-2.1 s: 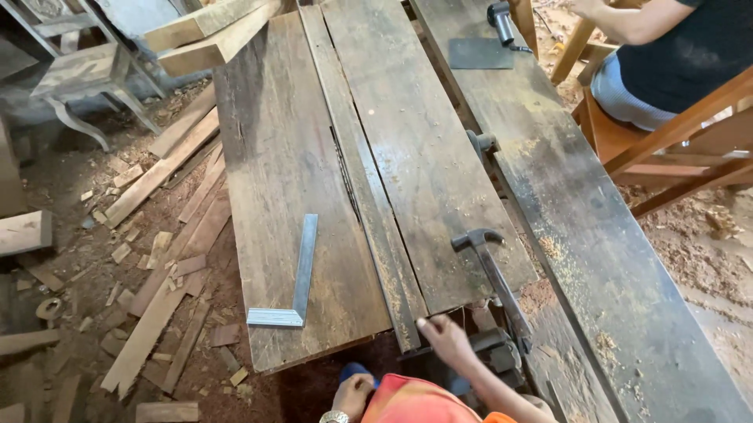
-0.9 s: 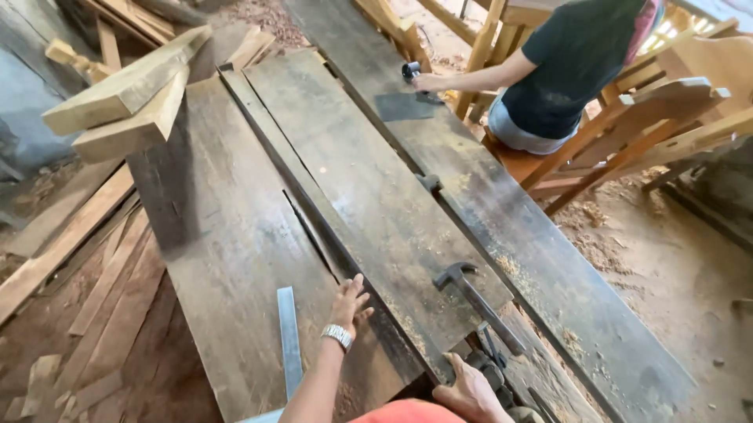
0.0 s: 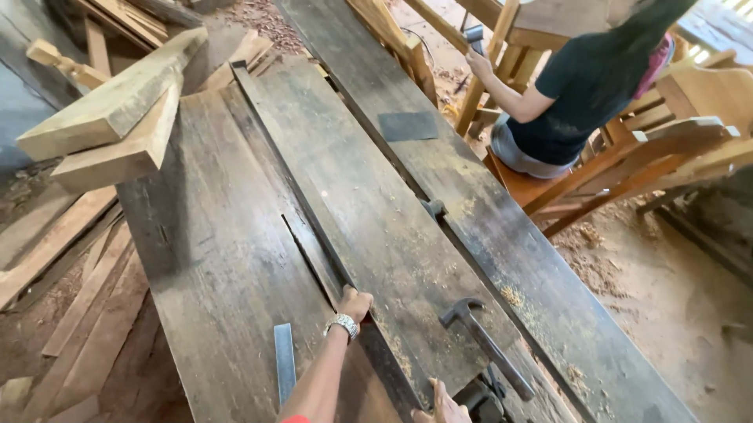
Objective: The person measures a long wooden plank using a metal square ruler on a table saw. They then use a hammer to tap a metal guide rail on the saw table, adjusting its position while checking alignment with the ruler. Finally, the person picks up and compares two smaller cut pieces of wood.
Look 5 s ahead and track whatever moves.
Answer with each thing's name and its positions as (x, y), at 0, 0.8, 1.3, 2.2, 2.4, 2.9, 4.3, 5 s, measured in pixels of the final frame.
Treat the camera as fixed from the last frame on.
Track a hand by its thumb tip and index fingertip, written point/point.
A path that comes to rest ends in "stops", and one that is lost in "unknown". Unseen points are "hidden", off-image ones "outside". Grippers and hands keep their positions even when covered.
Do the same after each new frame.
metal try square ruler: (286, 378) (286, 378) (286, 378) (293, 381) (281, 381) (246, 300) (260, 231) (249, 220)
long metal guide rail: (320, 235) (344, 229) (349, 266) (345, 260) (346, 268) (351, 266) (318, 244) (323, 254)
left hand: (367, 295)/(353, 285) (397, 325)/(394, 325) (355, 416)/(357, 410) (309, 413)/(284, 400) (300, 408)/(282, 402) (256, 323)/(249, 317) (256, 270)/(256, 251) (260, 271)/(259, 252)
right hand: (415, 412)/(434, 375) (445, 401)/(456, 366) (456, 418)/(462, 382) (444, 408)/(463, 383) (443, 410)/(461, 384) (453, 414)/(474, 398) (339, 235)/(349, 225) (283, 213)/(282, 195)

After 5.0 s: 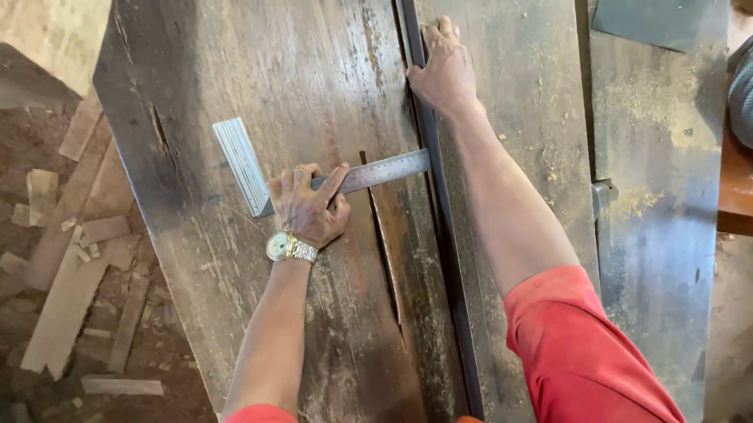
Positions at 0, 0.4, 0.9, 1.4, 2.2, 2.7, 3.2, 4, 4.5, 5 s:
metal try square ruler: (351, 179) (354, 184) (355, 181) (353, 183) (371, 168) (382, 176) (376, 180) (384, 183) (381, 178) (375, 181)
claw hammer: (573, 410) (573, 410) (573, 410) (573, 410) (573, 410) (573, 410) (573, 410) (573, 410) outside (374, 405)
long metal guide rail: (440, 188) (447, 194) (446, 194) (445, 200) (456, 212) (460, 216) (460, 217) (480, 237) stops
left hand: (337, 198)/(346, 167) (338, 202)/(349, 170) (338, 200)/(346, 169) (337, 200)/(348, 172) (352, 193)/(362, 167) (359, 190)/(369, 163) (361, 193)/(364, 167) (362, 197)/(367, 172) (359, 196)/(366, 166) (357, 199)/(359, 172)
right hand: (414, 72)/(431, 27) (431, 74)/(438, 28) (429, 74)/(435, 35) (435, 124)/(464, 81) unknown

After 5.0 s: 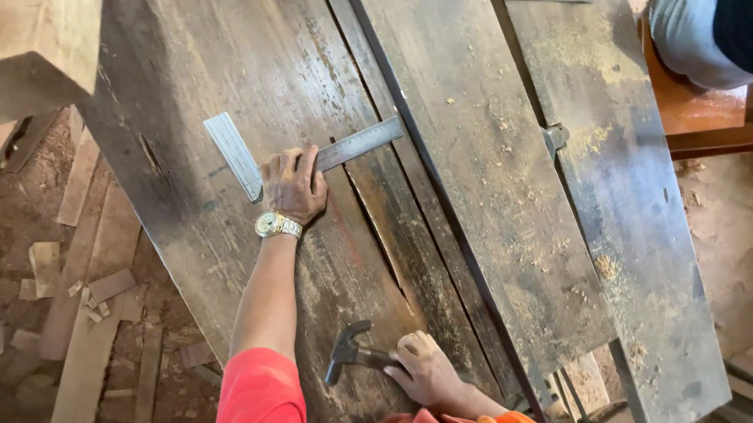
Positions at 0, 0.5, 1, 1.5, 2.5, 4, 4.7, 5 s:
metal try square ruler: (329, 156) (327, 164) stops
claw hammer: (371, 357) (331, 379) stops
right hand: (391, 372)/(400, 362) (380, 93)/(400, 48) (396, 76)/(404, 60) (396, 83)/(405, 57) (389, 93)/(398, 52) (383, 82)/(390, 52) stops

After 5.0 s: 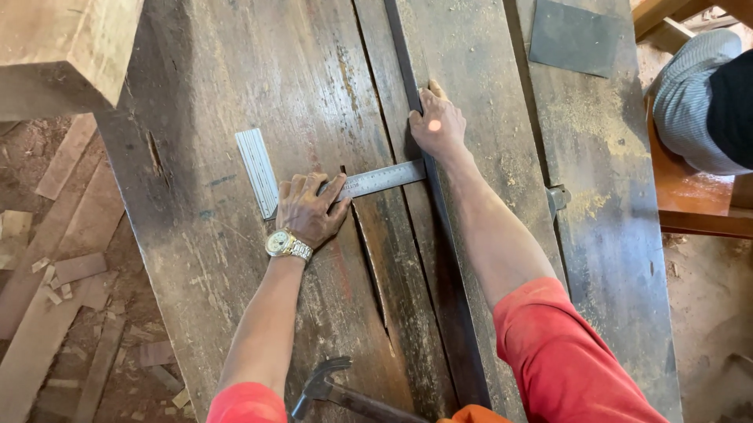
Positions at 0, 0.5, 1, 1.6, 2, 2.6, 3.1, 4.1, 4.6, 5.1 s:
metal try square ruler: (354, 186) (353, 185) (352, 184) (351, 184) (351, 183) (352, 181) (352, 180) (351, 170) (321, 204) (383, 301)
left hand: (345, 201)/(342, 176) (345, 200)/(342, 175) (344, 198)/(340, 174) (345, 198)/(340, 173) (344, 197)/(340, 173) (344, 196)/(341, 172) (345, 195)/(343, 171) (344, 184)/(340, 164) (323, 229)/(311, 210) (376, 309)/(371, 298)
right hand: (415, 116)/(424, 90) (414, 114)/(425, 88) (411, 112)/(420, 87) (410, 112)/(420, 86) (410, 111)/(420, 86) (411, 111)/(421, 90) (477, 217)/(493, 199) (470, 292)/(522, 276) (467, 288)/(522, 275) (471, 287)/(525, 265)

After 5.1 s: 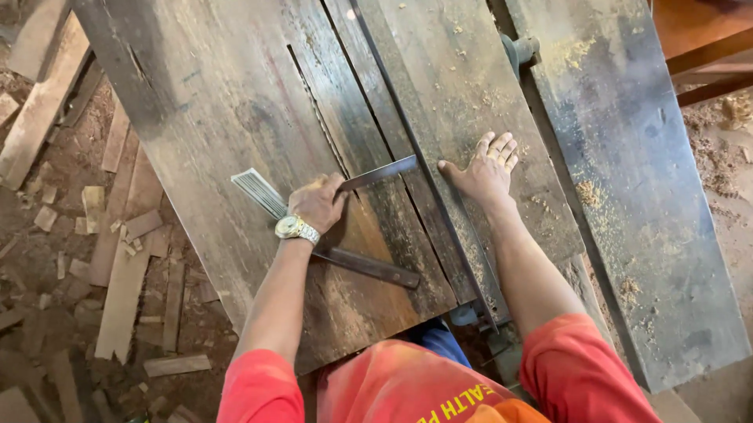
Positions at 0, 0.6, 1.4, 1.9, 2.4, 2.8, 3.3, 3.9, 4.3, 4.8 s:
metal try square ruler: (351, 184) (359, 166) (361, 163) (364, 168) (367, 167) (366, 161) stops
long metal guide rail: (418, 135) (418, 135) (418, 135) (418, 135) (425, 123) (426, 114) (437, 112) stops
left hand: (345, 192)/(338, 183) (351, 174)/(347, 168) (351, 169)/(347, 168) (353, 172)/(351, 168) (357, 171)/(357, 163) (359, 168)/(357, 162) (363, 166)/(363, 159) stops
right hand: (442, 164)/(497, 132) (460, 161)/(503, 126) (459, 160)/(504, 124) (503, 169)/(525, 149) (503, 277)/(525, 266) (486, 296)/(515, 271) (491, 298)/(516, 271) stops

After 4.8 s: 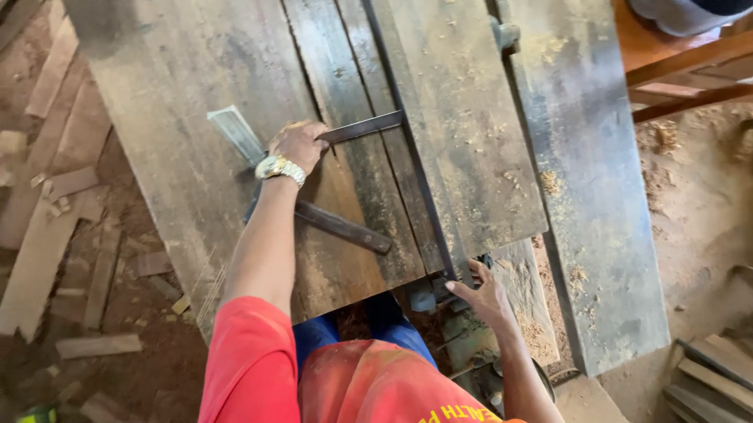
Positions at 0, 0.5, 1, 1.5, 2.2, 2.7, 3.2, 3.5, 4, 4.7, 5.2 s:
metal try square ruler: (334, 136) (334, 136) (336, 137) (333, 126) outside outside outside outside outside stops
long metal guide rail: (405, 100) (405, 102) (408, 103) (386, 91) stops
left hand: (324, 143)/(327, 132) (324, 144)/(324, 137) (324, 145)/(324, 137) (320, 135)/(318, 133) (204, 20)/(197, 8) outside outside outside outside stops
right hand: (450, 286)/(470, 261) (447, 286)/(469, 262) (448, 286)/(469, 262) (459, 253)/(481, 234) (424, 71)/(459, 58) (418, 64)/(453, 51) (416, 65)/(450, 50) (412, 66)/(446, 52) (412, 69)/(446, 53) (411, 64)/(446, 49) (411, 61)/(445, 47)

